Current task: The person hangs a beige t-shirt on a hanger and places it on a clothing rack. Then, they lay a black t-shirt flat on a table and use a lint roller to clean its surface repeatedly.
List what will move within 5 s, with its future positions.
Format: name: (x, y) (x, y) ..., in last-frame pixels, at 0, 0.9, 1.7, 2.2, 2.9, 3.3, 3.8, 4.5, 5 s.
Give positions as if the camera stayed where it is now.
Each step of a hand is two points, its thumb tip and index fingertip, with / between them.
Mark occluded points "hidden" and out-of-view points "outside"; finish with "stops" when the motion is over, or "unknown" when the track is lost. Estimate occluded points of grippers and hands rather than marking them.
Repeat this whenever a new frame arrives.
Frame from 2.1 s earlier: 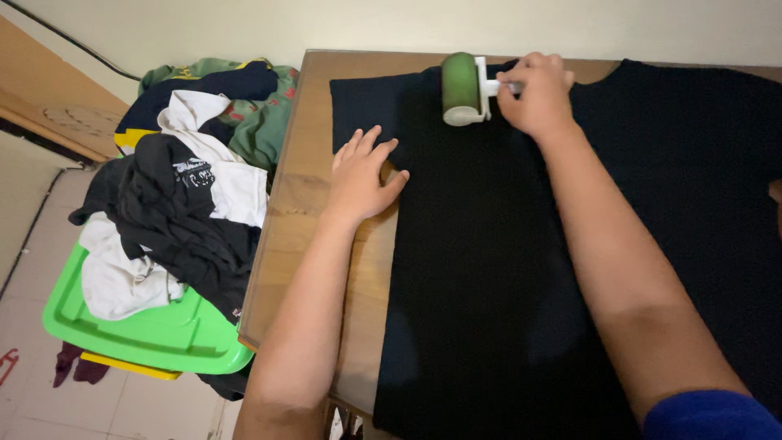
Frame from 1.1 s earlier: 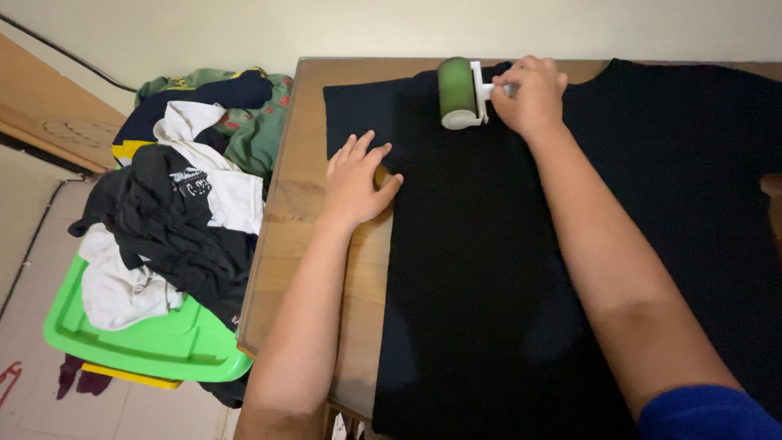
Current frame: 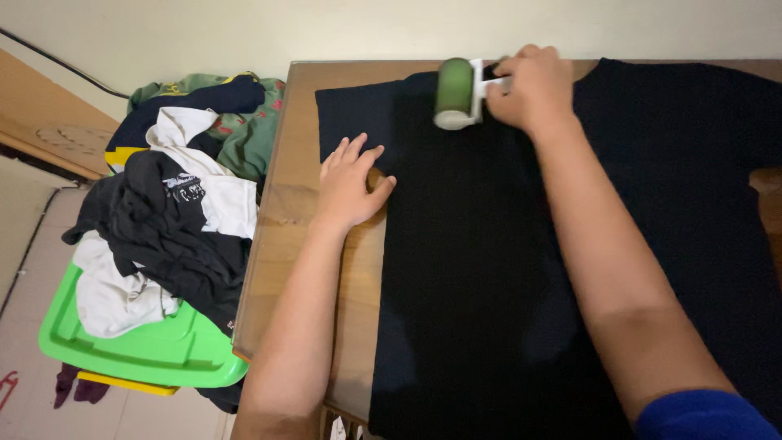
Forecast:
green lint roller with white handle: (462, 93) (412, 93) (420, 92) (426, 122) (417, 158) (420, 168) (419, 194) (423, 174) (426, 189)
left hand: (391, 181)/(380, 148) (391, 181)/(380, 148) (383, 170)/(378, 140) (379, 168)/(371, 136) (371, 169)/(373, 154) (377, 165)/(375, 152) stops
right hand: (499, 89)/(503, 76) (431, 111)/(421, 102) (430, 120)/(419, 111) (440, 167)/(424, 153) (422, 187)/(417, 185) (435, 216)/(412, 209) (435, 255)/(413, 242) (431, 238)/(415, 224) (441, 256)/(418, 239)

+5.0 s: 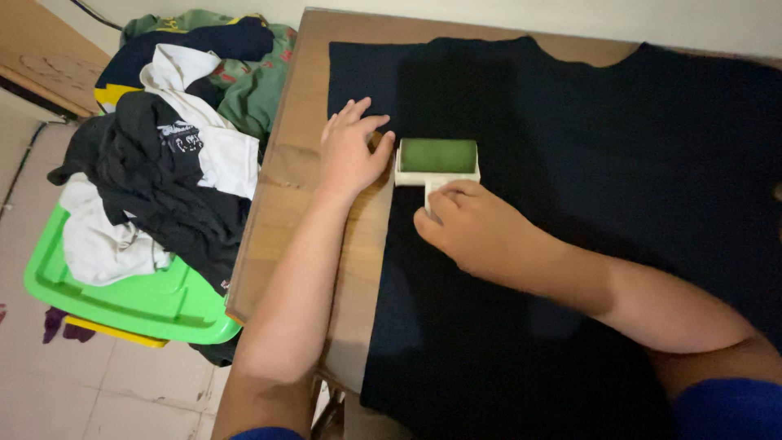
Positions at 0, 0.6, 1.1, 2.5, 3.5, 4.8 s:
green lint roller with white handle: (436, 166) (432, 186) (434, 158) (445, 87) (437, 135) (426, 195)
right hand: (444, 239)/(422, 220) (436, 250)/(417, 235) (435, 224)/(420, 208) (437, 146)/(439, 119) (425, 184)/(433, 172) (424, 238)/(431, 228)

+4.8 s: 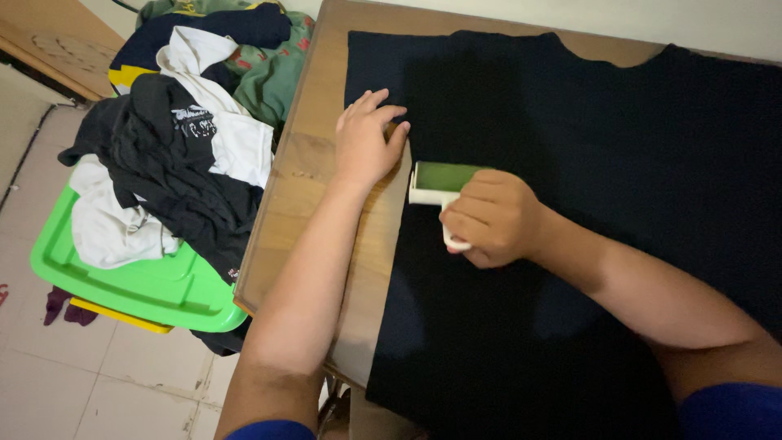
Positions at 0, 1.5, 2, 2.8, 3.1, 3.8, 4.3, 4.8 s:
green lint roller with white handle: (447, 188) (460, 146) (481, 100) (495, 59) (492, 68) (484, 102) (482, 121) (482, 107)
left hand: (404, 126)/(402, 112) (405, 127)/(401, 112) (406, 127)/(402, 112) (406, 128)/(403, 113) (412, 133)/(402, 113) (420, 141)/(419, 118) stops
right hand: (443, 232)/(450, 222) (443, 195)/(450, 187) (465, 142)/(474, 126) (491, 112)/(488, 90) (491, 110)/(489, 97) (487, 121)/(488, 118) (483, 141)/(483, 136) (477, 142)/(479, 136)

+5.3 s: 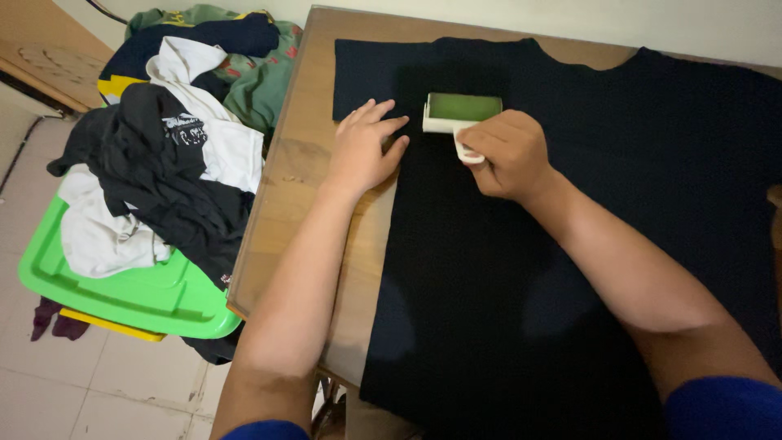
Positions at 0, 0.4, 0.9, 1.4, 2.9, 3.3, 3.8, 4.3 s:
green lint roller with white handle: (461, 116) (459, 130) (455, 153) (448, 179) (460, 165) (480, 137) (507, 61) (506, 70)
right hand: (463, 148)/(462, 146) (459, 163)/(461, 158) (460, 184)/(463, 179) (446, 217)/(463, 209) (432, 231)/(449, 219) (466, 199)/(473, 185) (510, 109)/(501, 91) (517, 104)/(509, 94)

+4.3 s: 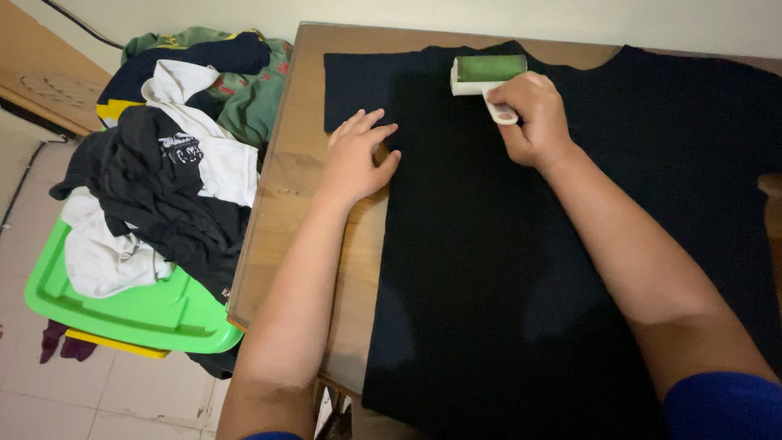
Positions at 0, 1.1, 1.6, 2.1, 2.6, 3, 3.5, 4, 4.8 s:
green lint roller with white handle: (487, 77) (483, 66) (480, 63) (474, 84) (470, 101) (473, 110) (482, 140) (480, 160) (479, 171)
left hand: (395, 155)/(394, 127) (390, 152)/(390, 124) (388, 149)/(384, 124) (387, 155)/(381, 130) (433, 146)/(418, 109) (433, 149)/(419, 115) (422, 141)/(419, 116) stops
right hand: (500, 109)/(492, 99) (487, 97)/(482, 87) (479, 100)/(475, 89) (467, 112)/(466, 102) (471, 146)/(466, 128) (475, 157)/(472, 136) (483, 170)/(482, 159) (479, 187)/(482, 177) (474, 198)/(480, 193)

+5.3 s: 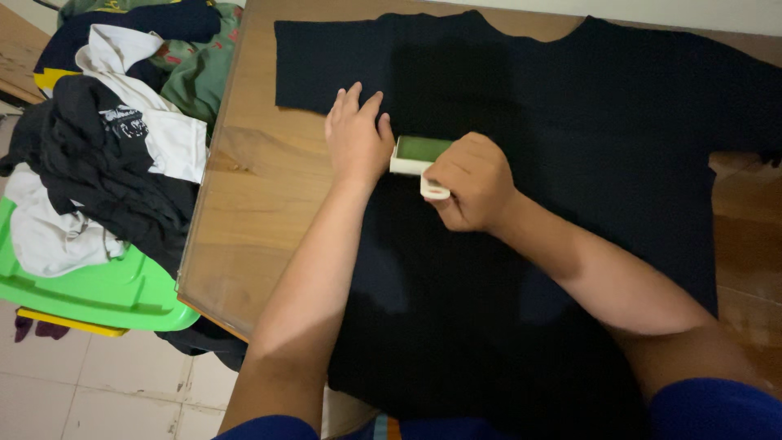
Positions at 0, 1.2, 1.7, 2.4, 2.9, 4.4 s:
green lint roller with white handle: (426, 159) (425, 160) (438, 125) (455, 88) (463, 74) (467, 45)
right hand: (421, 191)/(430, 182) (418, 177)/(433, 174) (421, 160)/(436, 158) (442, 127)/(446, 117) (459, 111)/(456, 96) (478, 98)/(469, 82)

